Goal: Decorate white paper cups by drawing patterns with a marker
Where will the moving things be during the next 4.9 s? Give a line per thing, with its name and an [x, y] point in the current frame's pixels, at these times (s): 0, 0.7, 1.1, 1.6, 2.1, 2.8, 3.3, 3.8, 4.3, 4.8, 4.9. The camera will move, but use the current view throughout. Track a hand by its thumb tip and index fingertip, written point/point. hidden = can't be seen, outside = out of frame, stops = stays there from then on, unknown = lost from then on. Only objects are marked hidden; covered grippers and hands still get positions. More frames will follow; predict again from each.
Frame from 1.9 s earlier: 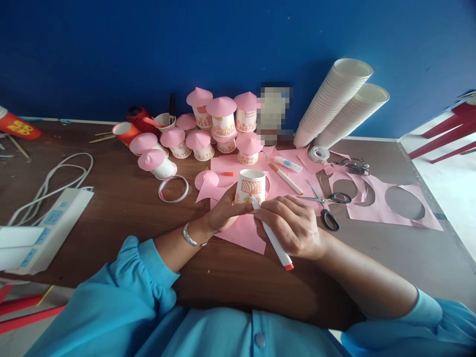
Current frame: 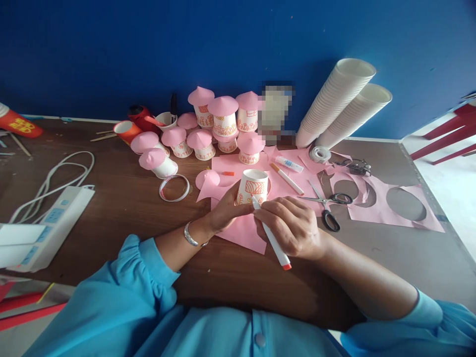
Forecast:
white marker with red end: [273, 237] [277, 232] [281, 229] [274, 238] [272, 236] [277, 230] [272, 239] [271, 236] [275, 232] [273, 238] [269, 238]
right hand: [260, 217]/[257, 218] [262, 210]/[261, 209] [267, 207]/[263, 206] [261, 217]/[258, 217] [260, 216]/[257, 217] [264, 209]/[262, 209] [260, 219]/[257, 219] [259, 216]/[256, 216] [263, 210]/[259, 211] [260, 217]/[258, 216] [258, 220]/[255, 219]

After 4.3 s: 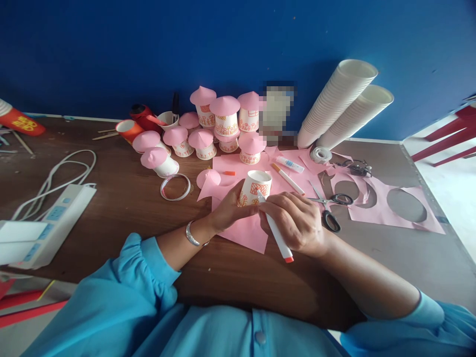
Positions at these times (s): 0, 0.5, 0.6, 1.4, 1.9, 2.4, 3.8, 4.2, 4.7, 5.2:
white paper cup with drawn patterns: [256, 188] [256, 188] [257, 188] [257, 189] [256, 189] [257, 189] [252, 186] [248, 183] stops
white marker with red end: [276, 231] [274, 238] [270, 238] [271, 234] [275, 229] [276, 238] [292, 205] [291, 184] [295, 194] [284, 224]
left hand: [264, 208]/[259, 192] [264, 210]/[259, 192] [264, 212]/[259, 192] [265, 210]/[259, 192] [265, 210]/[259, 192] [264, 210]/[260, 191] [261, 205]/[261, 187] [252, 198]/[257, 183] stops
right hand: [264, 209]/[261, 210] [261, 217]/[259, 216] [259, 219]/[256, 219] [260, 215]/[257, 215] [263, 209]/[261, 209] [262, 215]/[259, 214] [276, 203]/[271, 193] [278, 184]/[279, 170] [280, 189]/[278, 170] [268, 214]/[267, 206]

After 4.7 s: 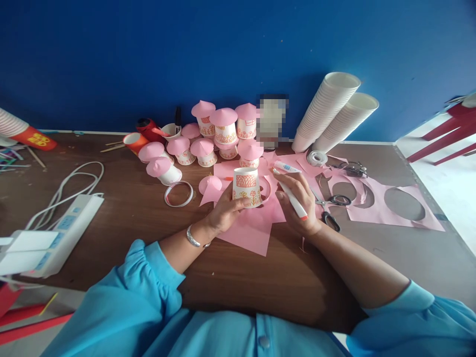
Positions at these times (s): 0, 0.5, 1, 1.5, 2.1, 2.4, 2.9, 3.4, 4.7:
white marker with red end: [292, 196] [282, 225] [281, 223] [281, 221] [286, 208] [282, 204] [280, 208] [272, 217] [306, 207]
left hand: [251, 200]/[254, 187] [254, 200]/[254, 188] [254, 200]/[253, 189] [256, 201]/[255, 191] [245, 195]/[254, 188] [244, 192]/[255, 185] [246, 193]/[254, 184] [253, 199]/[256, 183] [255, 200]/[255, 187]
right hand: [278, 192]/[274, 174] [267, 215]/[266, 208] [265, 214]/[262, 207] [265, 211]/[261, 205] [270, 209]/[265, 196] [261, 206]/[263, 191] [266, 203]/[261, 199] [266, 210]/[254, 207] [288, 198]/[271, 185]

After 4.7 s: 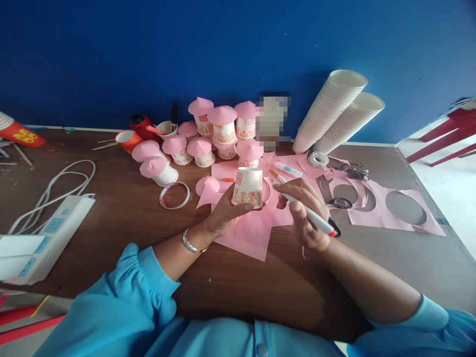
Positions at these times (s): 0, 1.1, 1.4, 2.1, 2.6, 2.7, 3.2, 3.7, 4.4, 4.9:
white marker with red end: [309, 214] [304, 208] [301, 208] [294, 217] [294, 213] [294, 213] [293, 214] [292, 215] [293, 213] [294, 212]
left hand: [255, 205]/[255, 189] [262, 204]/[260, 188] [264, 206]/[259, 190] [258, 200]/[254, 190] [262, 202]/[257, 188] stops
right hand: [290, 204]/[272, 189] [274, 196]/[276, 196] [272, 197]/[273, 197] [270, 202]/[267, 202] [269, 199]/[267, 196] [269, 200]/[267, 197] [268, 198]/[267, 197] [268, 197]/[266, 197] [270, 198]/[269, 192] [270, 196]/[270, 193]

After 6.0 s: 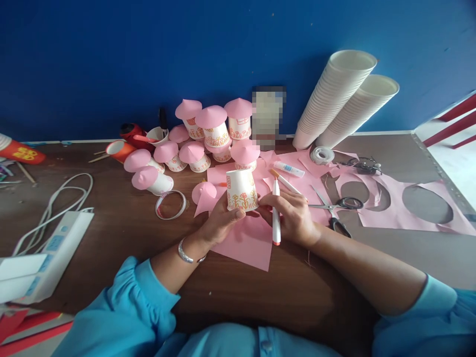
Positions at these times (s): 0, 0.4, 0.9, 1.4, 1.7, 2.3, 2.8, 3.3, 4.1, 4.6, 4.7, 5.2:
white paper cup with drawn patterns: [242, 190] [246, 184] [250, 185] [247, 185] [248, 186] [257, 197] [253, 199] stops
white marker with red end: [276, 211] [280, 203] [277, 202] [275, 200] [285, 196] [280, 200] [284, 193] [290, 189] [328, 209] [314, 250] [315, 239] [283, 251]
red marker cap: [222, 184] [222, 184] [222, 184] [222, 184] [222, 184] [222, 184] [222, 184] [222, 184] [224, 183] [245, 230] [249, 234] [260, 242]
left hand: [244, 210]/[252, 194] [231, 194]/[248, 187] [249, 210]/[248, 184] [251, 208]/[242, 183] [256, 207]/[239, 180] [266, 221]/[244, 182] [254, 215]/[239, 177] [215, 199]/[208, 179] [224, 186]/[225, 187] [250, 239]/[250, 229] [253, 242]/[252, 233] [259, 247]/[259, 240]
right hand: [258, 207]/[259, 206] [269, 196]/[267, 199] [268, 198]/[267, 199] [265, 195]/[263, 194] [267, 195]/[265, 180] [259, 207]/[262, 184] [270, 190]/[266, 176] [276, 185]/[273, 169] [306, 195]/[292, 177] [284, 239]/[283, 238] [286, 230]/[283, 229] [270, 249]/[265, 240]

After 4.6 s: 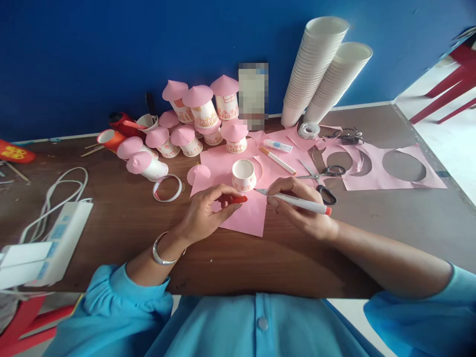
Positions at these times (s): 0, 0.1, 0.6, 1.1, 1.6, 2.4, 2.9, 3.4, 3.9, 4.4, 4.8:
white paper cup with drawn patterns: [243, 176] [243, 176] [243, 176] [244, 173] [234, 171] [243, 178] [242, 177] [244, 180] [238, 175] [230, 170] [215, 172]
white marker with red end: [297, 202] [299, 197] [274, 214] [280, 185] [297, 193] [281, 222] [283, 221] [283, 220] [284, 215] [283, 207] [283, 207]
red marker cap: [238, 199] [242, 203] [253, 210] [267, 180] [271, 175] stops
left hand: [243, 205]/[242, 197] [246, 209]/[245, 203] [253, 215]/[252, 209] [248, 186]/[237, 156] [230, 166]/[233, 163] [240, 174]/[244, 169] [240, 175]/[244, 169] [242, 177]/[242, 167] [238, 174]/[237, 162] [217, 163]/[229, 159] [205, 155]/[231, 157]
right hand: [271, 197]/[271, 198] [274, 192]/[271, 192] [261, 213]/[257, 207] [274, 181]/[272, 180] [278, 193]/[270, 175] [265, 213]/[264, 210] [265, 214]/[265, 210] [266, 213]/[263, 209] [267, 208]/[264, 201] [269, 203]/[262, 195] [269, 203]/[261, 198]

